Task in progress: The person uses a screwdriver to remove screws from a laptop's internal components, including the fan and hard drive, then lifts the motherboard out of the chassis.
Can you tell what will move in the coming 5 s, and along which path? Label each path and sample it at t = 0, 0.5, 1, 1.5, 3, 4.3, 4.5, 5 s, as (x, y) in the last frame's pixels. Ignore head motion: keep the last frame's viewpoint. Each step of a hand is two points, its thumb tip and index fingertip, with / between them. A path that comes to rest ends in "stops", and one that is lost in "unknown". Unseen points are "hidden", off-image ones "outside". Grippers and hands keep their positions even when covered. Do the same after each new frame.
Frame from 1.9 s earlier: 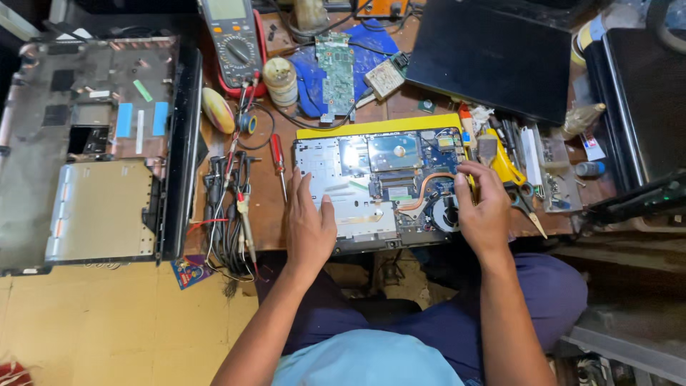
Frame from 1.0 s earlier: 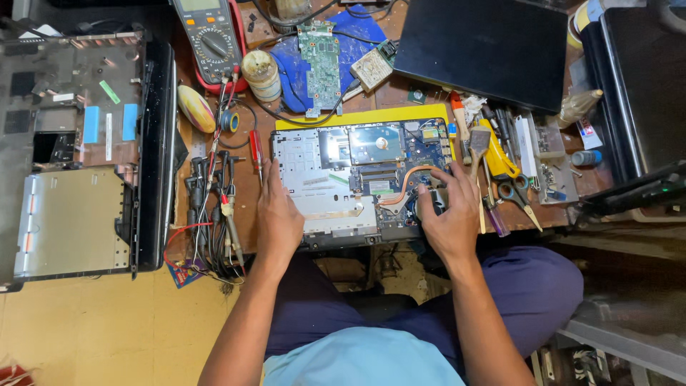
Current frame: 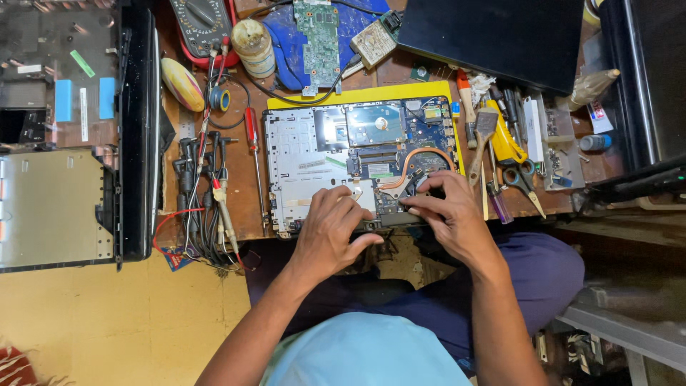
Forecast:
long black plastic strip: (397, 220) (399, 222) (398, 220) (401, 222) (376, 193) (244, 156) stops
left hand: (382, 240)/(368, 218) (380, 233)/(366, 220) (378, 229)/(368, 220) (379, 231)/(370, 221) (352, 218)/(351, 203) (347, 191)/(346, 185) (348, 187)/(346, 184) (349, 183)/(346, 187)
right hand: (410, 206)/(405, 201) (406, 205)/(412, 206) (406, 204)/(411, 207) (409, 205)/(412, 209) (406, 184)/(407, 165) (383, 182)/(380, 179) (376, 182)/(375, 179) (368, 180)/(367, 181)

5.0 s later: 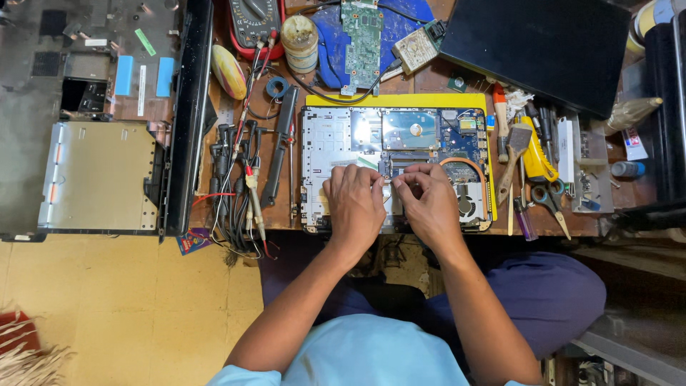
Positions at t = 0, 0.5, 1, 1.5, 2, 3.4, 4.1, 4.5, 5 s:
long black plastic strip: (280, 147) (280, 147) (280, 147) (280, 147) (280, 147) (280, 147) (280, 147) (280, 133) (276, 147)
red-handled screwdriver: (292, 144) (292, 144) (292, 144) (292, 144) (292, 144) (292, 144) (292, 144) (287, 142) (414, 151)
left hand: (380, 182)/(377, 185) (379, 179)/(377, 183) (381, 178)/(378, 184) (378, 187)/(379, 186) (380, 187)/(382, 187) (380, 193)/(385, 186) (292, 168)/(295, 163) (284, 169)/(283, 166) (383, 190)/(392, 177)
right hand: (399, 181)/(397, 182) (396, 181)/(396, 184) (397, 181)/(397, 184) (403, 184)/(400, 185) (400, 185)/(395, 182) (397, 190)/(393, 181) (422, 180)/(413, 177) (491, 187)/(462, 189) (436, 201)/(419, 179)

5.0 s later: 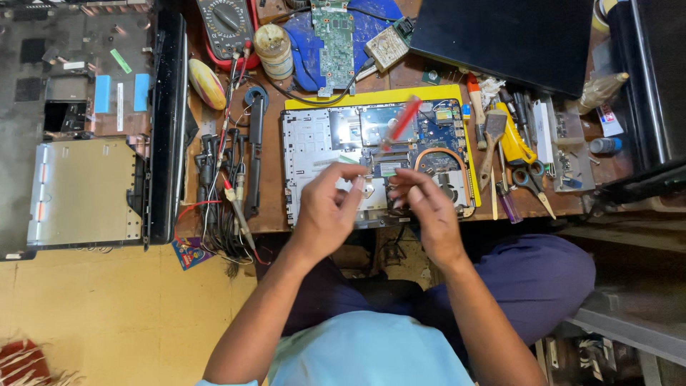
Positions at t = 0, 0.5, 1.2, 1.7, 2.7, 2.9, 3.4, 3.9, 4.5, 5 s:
red-handled screwdriver: (386, 145) (541, 154) (513, 149) (516, 145) (498, 175) (496, 176) (478, 185) (486, 186) (490, 183) (480, 195)
left hand: (360, 184)/(367, 171) (365, 172)/(369, 155) (371, 179)/(374, 166) (371, 179)/(372, 165) (372, 179)/(373, 167) (372, 179)/(375, 168) (452, 214)/(451, 187) (434, 215)/(433, 187) (433, 212)/(430, 192) (445, 208)/(451, 204)
right hand: (413, 191)/(396, 172) (532, 164)/(505, 165) (509, 164)/(480, 165) (496, 163)/(482, 165) (472, 185)/(451, 192) (467, 184)/(448, 192) (456, 190)/(441, 173) (455, 195)/(443, 188) (456, 192)/(444, 185) (503, 200)/(480, 168)

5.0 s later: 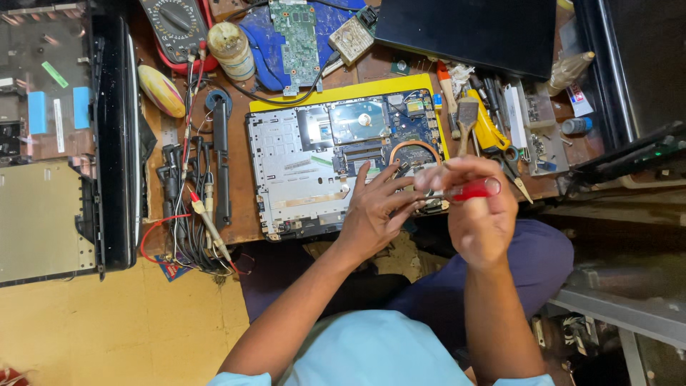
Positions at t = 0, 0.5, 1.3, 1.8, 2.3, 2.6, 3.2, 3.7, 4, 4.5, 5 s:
red-handled screwdriver: (448, 194) (460, 198) (444, 192) (448, 169) (452, 180) (442, 184) (510, 158) (505, 151) (525, 145) (503, 146) (483, 117)
left hand: (421, 205)/(426, 199) (421, 207)/(426, 200) (418, 204)/(416, 202) (425, 213)/(417, 181) (405, 205)/(401, 199) (405, 206)/(395, 193) (409, 197)/(403, 196) (383, 178)/(392, 158) (389, 183)/(396, 167) (391, 184)/(397, 169) (449, 150)/(453, 152)
right hand: (473, 197)/(449, 164) (495, 200)/(471, 222) (499, 182)/(436, 178) (428, 175)/(415, 175) (420, 189)/(424, 187) (413, 193)/(417, 185) (474, 171)/(462, 161) (468, 155)/(468, 140) (490, 145)/(490, 148) (471, 147)/(469, 152) (466, 122)/(480, 84)

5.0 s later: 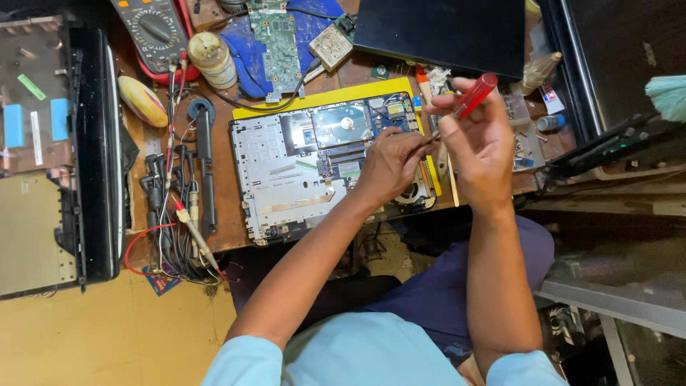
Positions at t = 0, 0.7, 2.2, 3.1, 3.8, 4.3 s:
red-handled screwdriver: (456, 115) (456, 118) (456, 124) (533, 133) (505, 158) (488, 163)
left hand: (430, 149)/(434, 151) (424, 151)/(441, 134) (418, 174)/(412, 150) (409, 166)/(411, 164) (403, 186)/(406, 165) (405, 183)/(410, 166)
right hand: (439, 121)/(451, 84) (506, 80)/(474, 85) (426, 141)/(431, 134) (488, 142)/(485, 134) (466, 175)/(467, 170) (450, 180)/(451, 178)

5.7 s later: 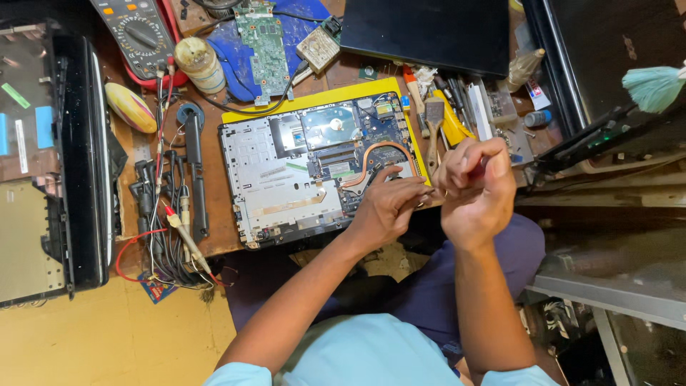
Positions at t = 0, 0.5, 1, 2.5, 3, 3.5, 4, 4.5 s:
red-handled screwdriver: (463, 177) (446, 188) (455, 187) (455, 168) (461, 175) (457, 179) (480, 172) (487, 163)
left hand: (426, 197)/(428, 192) (423, 199)/(422, 202) (426, 200)/(427, 197) (409, 206)/(403, 198) (408, 205)/(401, 202) (411, 204)/(401, 201) (412, 204)/(404, 196) (401, 184)/(402, 184)
right hand: (503, 159)/(468, 169) (498, 175)/(444, 172) (492, 186)/(446, 184) (416, 185)/(417, 176) (426, 185)/(426, 181) (424, 188)/(421, 181) (442, 180)/(432, 168) (439, 171)/(436, 160)

